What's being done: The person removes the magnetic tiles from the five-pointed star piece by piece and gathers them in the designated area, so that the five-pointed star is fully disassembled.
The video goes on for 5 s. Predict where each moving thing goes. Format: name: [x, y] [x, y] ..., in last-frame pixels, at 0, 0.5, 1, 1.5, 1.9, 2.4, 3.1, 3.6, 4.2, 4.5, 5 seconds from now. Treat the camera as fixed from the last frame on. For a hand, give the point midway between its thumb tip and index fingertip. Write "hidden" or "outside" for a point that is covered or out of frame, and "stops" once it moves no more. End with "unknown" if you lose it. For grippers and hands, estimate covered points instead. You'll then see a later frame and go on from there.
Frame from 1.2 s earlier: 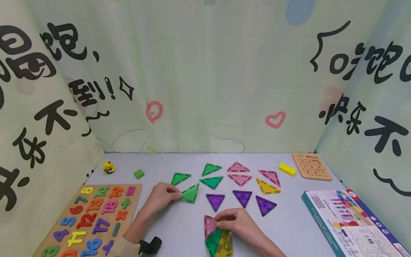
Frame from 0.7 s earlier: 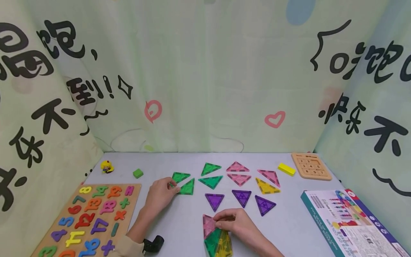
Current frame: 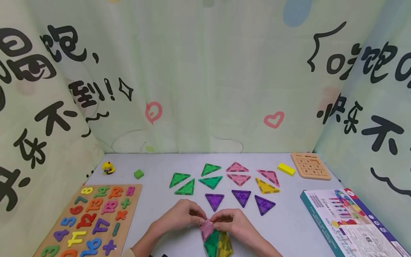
pink triangular magnetic tile: [206, 228] [206, 228] [194, 208] stops
green triangular magnetic tile: [212, 243] [212, 243] [211, 242] [211, 239] [210, 236] [209, 236] [192, 224] [156, 205] [155, 206] [156, 201] [156, 201]
yellow triangular magnetic tile: [225, 246] [224, 246] [224, 245] [223, 243] [222, 241] [222, 241] [227, 242] [224, 243] [218, 243] [215, 240] [213, 235]
green equilateral magnetic tile: hidden hidden hidden hidden hidden hidden [214, 235] [213, 237] [211, 235] [210, 231] [211, 227]
left hand: [212, 218] [210, 217] [197, 203] [198, 205] [212, 227] [213, 228] [199, 215] [166, 197] [171, 195] [201, 226] [209, 233]

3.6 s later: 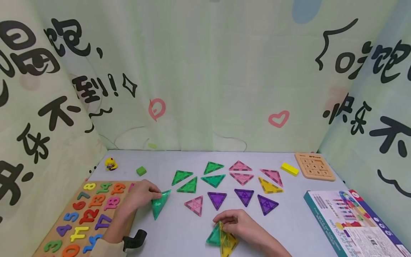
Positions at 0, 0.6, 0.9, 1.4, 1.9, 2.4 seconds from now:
yellow triangular magnetic tile: [227, 242] [220, 242] [217, 239] [215, 234] [198, 224] [171, 210]
green equilateral magnetic tile: [215, 236] [213, 234] [212, 230] [213, 226] [219, 231] [218, 234]
left hand: [168, 194] [173, 193] [203, 225] [212, 232] [196, 222] [172, 209]

